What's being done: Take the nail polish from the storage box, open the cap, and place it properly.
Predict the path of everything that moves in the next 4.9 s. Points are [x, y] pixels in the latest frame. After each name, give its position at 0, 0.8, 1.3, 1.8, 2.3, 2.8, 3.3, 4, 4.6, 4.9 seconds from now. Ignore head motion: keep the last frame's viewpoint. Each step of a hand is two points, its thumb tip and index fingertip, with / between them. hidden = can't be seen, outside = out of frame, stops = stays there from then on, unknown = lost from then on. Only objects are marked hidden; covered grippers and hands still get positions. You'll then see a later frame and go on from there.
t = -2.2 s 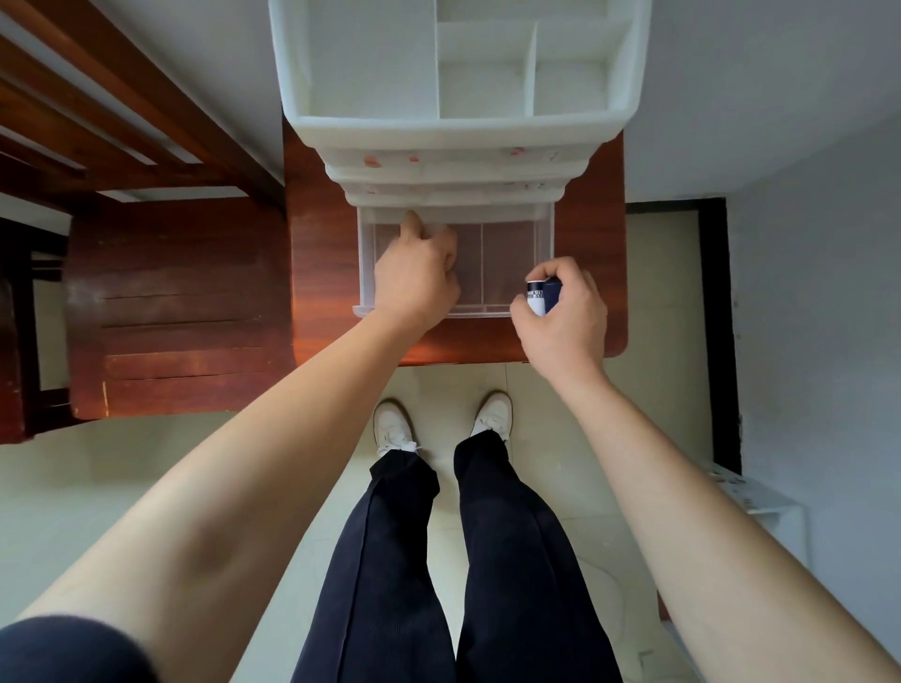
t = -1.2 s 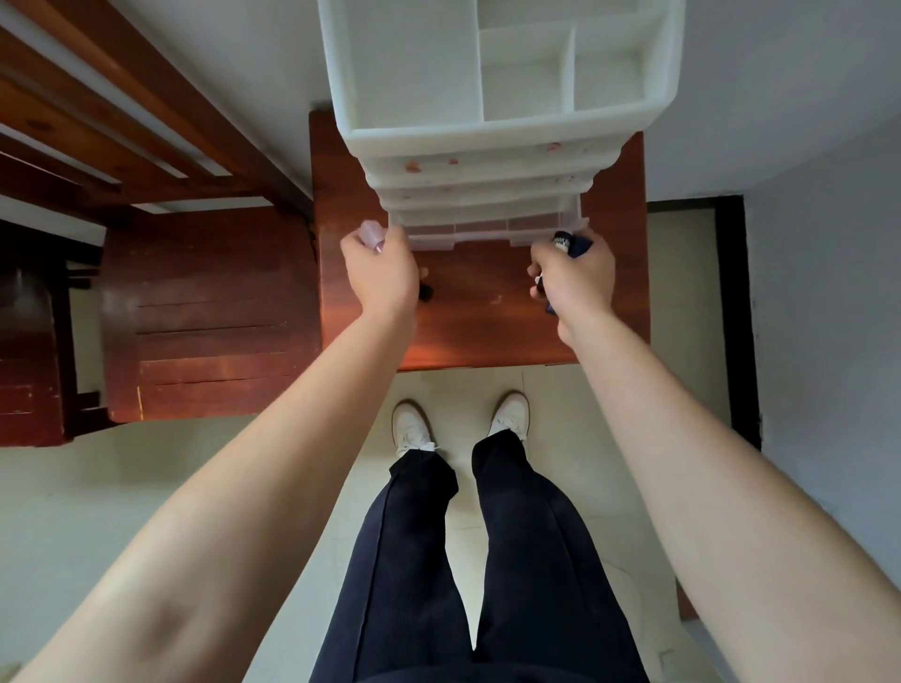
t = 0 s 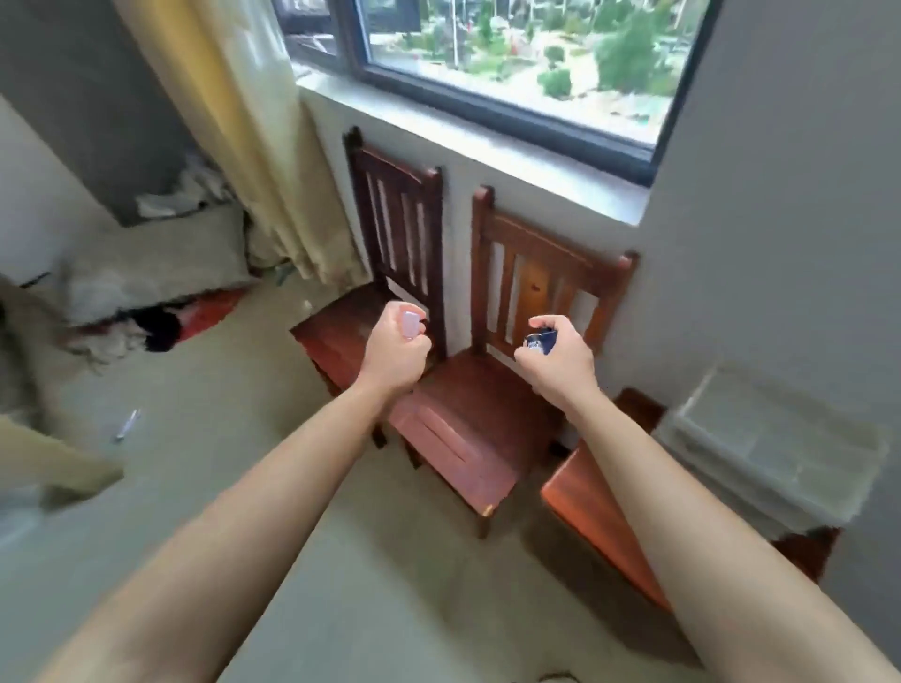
navy cosmetic tube: [546, 339] outside hidden hidden hidden hidden hidden hidden hidden hidden
right hand: [519, 351]/[526, 325] outside unknown

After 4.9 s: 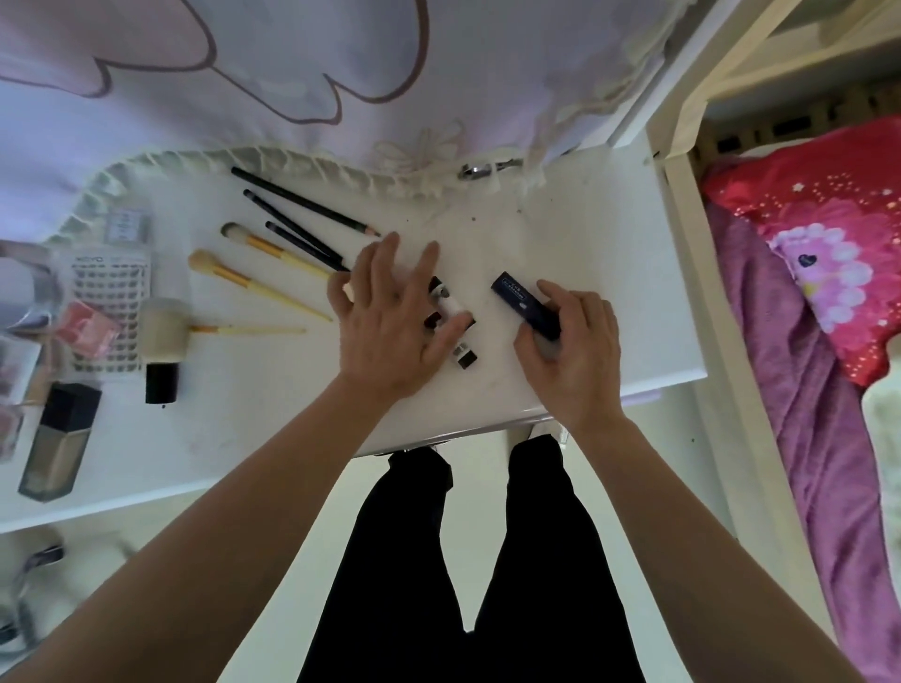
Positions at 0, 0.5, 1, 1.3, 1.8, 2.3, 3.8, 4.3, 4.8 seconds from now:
navy cosmetic tube: [529, 308] [532, 294] [495, 251] [545, 255] [552, 269] [572, 280] [575, 201] stops
navy tube cap: hidden hidden hidden [401, 179] [420, 226] [475, 270] [523, 207] stops
white tube with black end: [449, 300] [449, 279] [450, 244] [450, 210] [450, 210] [450, 210] [450, 210] [418, 236] [428, 381]
white tube with black end: [453, 344] [420, 349] [377, 356] [344, 361] stops
left hand: [460, 303]/[424, 250] [433, 285]/[414, 241] [452, 178]/[448, 231] [373, 125]/[394, 182] [399, 163]/[414, 224] [478, 286]/[456, 280] [434, 271]/[432, 249] [394, 253]/[388, 234] [440, 295]/[420, 358]
right hand: [530, 324]/[546, 286] [527, 311]/[541, 282] [528, 221]/[513, 266] [585, 218]/[569, 270] [586, 241]/[531, 256] [566, 287]/[567, 271] [530, 272]/[549, 257] [454, 259]/[459, 246] [477, 297]/[473, 362]

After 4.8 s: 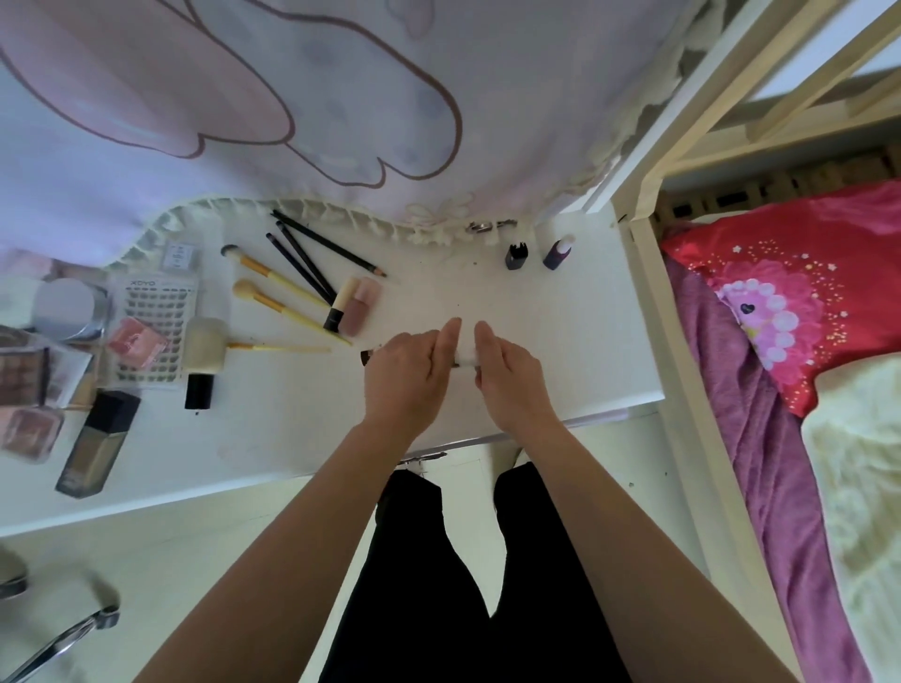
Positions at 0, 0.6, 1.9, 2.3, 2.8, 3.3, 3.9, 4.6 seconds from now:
white tube with black end: [465, 365] [459, 395] [391, 397] [393, 407] [391, 394] [400, 398] [473, 361] [591, 303]
black-and-white applicator cap: hidden hidden hidden hidden hidden hidden [395, 370] [494, 317]
left hand: [453, 321]/[432, 373] [432, 346]/[439, 400] [391, 363]/[384, 390] [396, 358]/[387, 410] [389, 374]/[389, 401] [386, 370]/[375, 403] [381, 341]/[379, 385] [497, 331]/[495, 313]
right hand: [480, 324]/[475, 377] [470, 383]/[473, 395] [447, 366]/[450, 404] [433, 365]/[432, 421] [418, 374]/[433, 392] [406, 385]/[420, 382] [482, 375]/[481, 349] [577, 308]/[590, 294]

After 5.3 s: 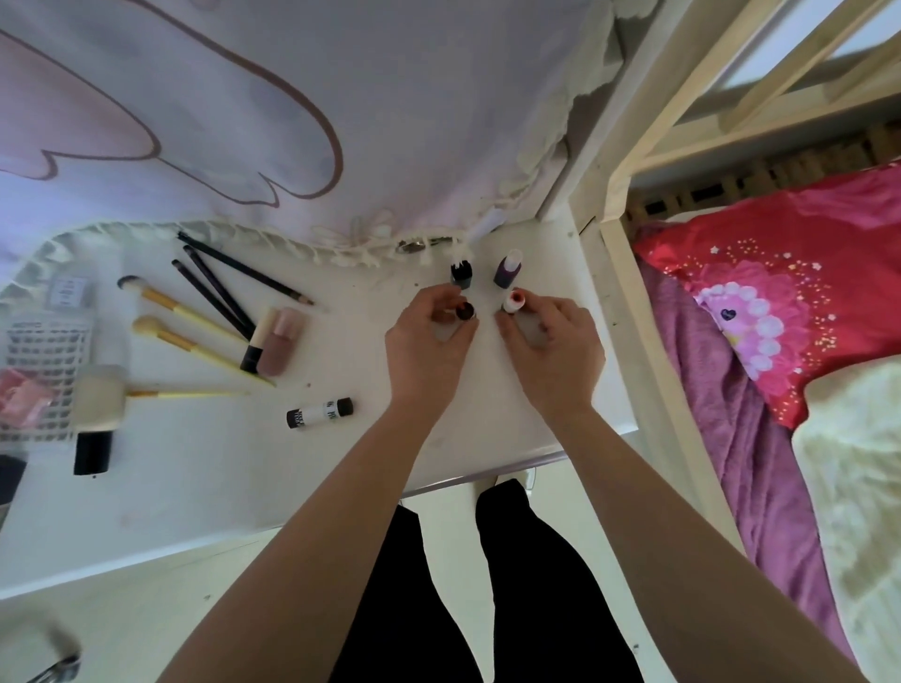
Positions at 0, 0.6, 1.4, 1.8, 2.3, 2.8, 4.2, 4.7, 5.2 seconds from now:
white tube with black end: [320, 413] [320, 413] [354, 402] [359, 402] [373, 398] [368, 376] [487, 338] stops
black-and-white applicator cap: hidden hidden hidden [383, 400] [407, 397] [490, 373] [522, 328] stops
left hand: [473, 320]/[460, 293] [391, 342]/[390, 327] [328, 391]/[328, 412] [334, 374]/[333, 409] [351, 373]/[345, 406] [343, 365]/[348, 391] [490, 347]/[478, 331] [398, 375]/[377, 340] [170, 442]/[110, 391]
right hand: [502, 311]/[515, 293] [519, 360]/[543, 356] [369, 363]/[348, 382] [384, 370]/[384, 383] [412, 403]/[405, 389] [479, 388]/[486, 368] [510, 337]/[521, 314] [521, 349]/[537, 335] [281, 393]/[270, 352]

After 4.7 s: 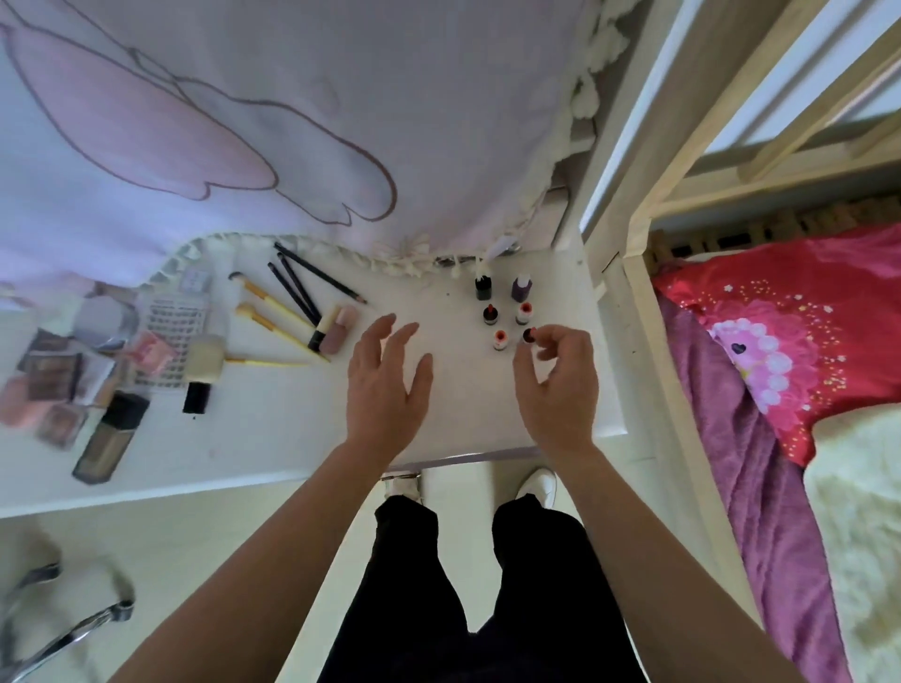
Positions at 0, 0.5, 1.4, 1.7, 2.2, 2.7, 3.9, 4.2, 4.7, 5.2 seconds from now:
slim cream tube: [325, 323] [325, 323] [325, 323] [325, 323] [325, 323] [325, 323] [325, 323] [326, 321] [329, 322] [292, 328]
black applicator cap: [317, 341] [317, 341] [317, 341] [317, 341] [317, 341] [317, 341] [317, 341] [316, 343] [298, 330] [277, 316]
beige foundation bottle with black cap: [203, 369] [201, 373] [198, 380] [190, 383] [180, 368] [145, 373] [208, 374] [217, 363] [242, 359] [236, 358]
left hand: [424, 358]/[411, 330] [256, 390]/[223, 347] [172, 403]/[173, 398] [157, 385]/[164, 373] [126, 356]/[133, 363] [86, 333]/[65, 370] [174, 385]/[179, 378] [179, 377]/[184, 377] [202, 364]/[212, 371] [173, 326]/[186, 332]
right hand: [521, 347]/[535, 337] [337, 360]/[334, 330] [199, 343]/[239, 336] [210, 348]/[229, 359] [200, 347]/[192, 371] [168, 350]/[170, 377] [254, 387]/[277, 364] [300, 369]/[322, 329] [290, 333]/[332, 300] [276, 309]/[284, 330]

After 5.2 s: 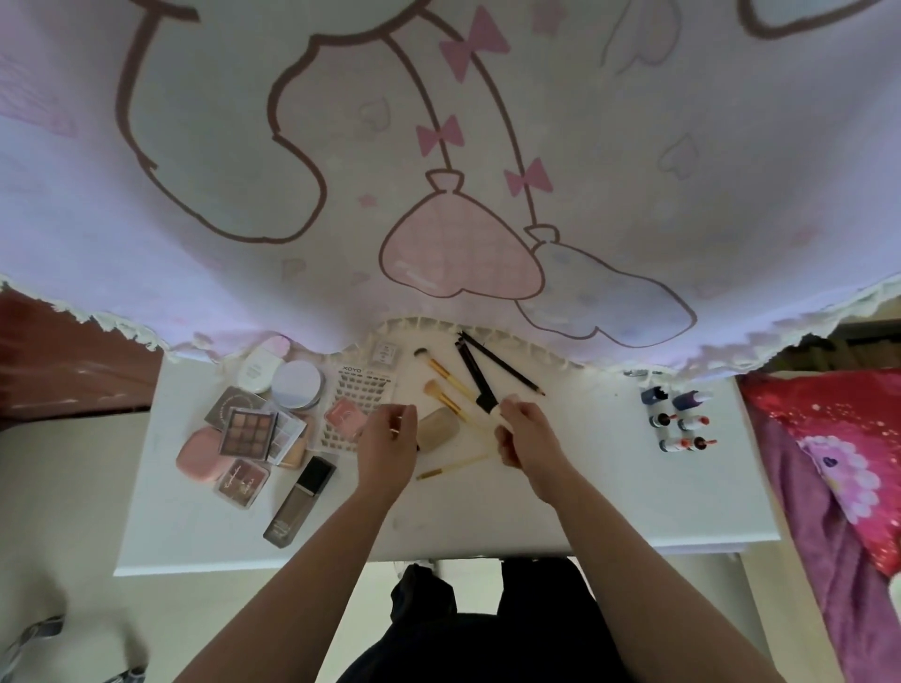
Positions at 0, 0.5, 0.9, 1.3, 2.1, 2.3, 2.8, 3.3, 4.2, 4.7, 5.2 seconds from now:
slim cream tube: [498, 415] [482, 426] [492, 433] [515, 463] [662, 503] [798, 502] [773, 511] [722, 476] [710, 466] stops
black applicator cap: [487, 403] [468, 419] [475, 424] [498, 451] [611, 468] [630, 447] [682, 482] [664, 480] [678, 471] stops
pink cosmetic bottle: [523, 416] [523, 416] [523, 416] [523, 416] [523, 416] [523, 416] [523, 416] [523, 416] [523, 416] [521, 417] [536, 444]
left hand: [409, 406]/[411, 411] [456, 393]/[448, 427] [470, 402]/[454, 434] [498, 426]/[484, 463] [603, 441]/[597, 478] [625, 423]/[620, 462] [688, 488]/[681, 478] [672, 490]/[667, 471] [588, 467]/[592, 455] [472, 462]/[471, 443] [530, 410]/[529, 434]
right hand: [504, 401]/[501, 418] [500, 413]/[482, 405] [517, 420]/[504, 419] [543, 448]/[530, 449] [691, 504]/[672, 505] [815, 517]/[797, 510] [761, 523]/[756, 505] [707, 479]/[715, 465] [706, 496]/[725, 494] [515, 436]/[534, 414] [542, 449]/[532, 461]

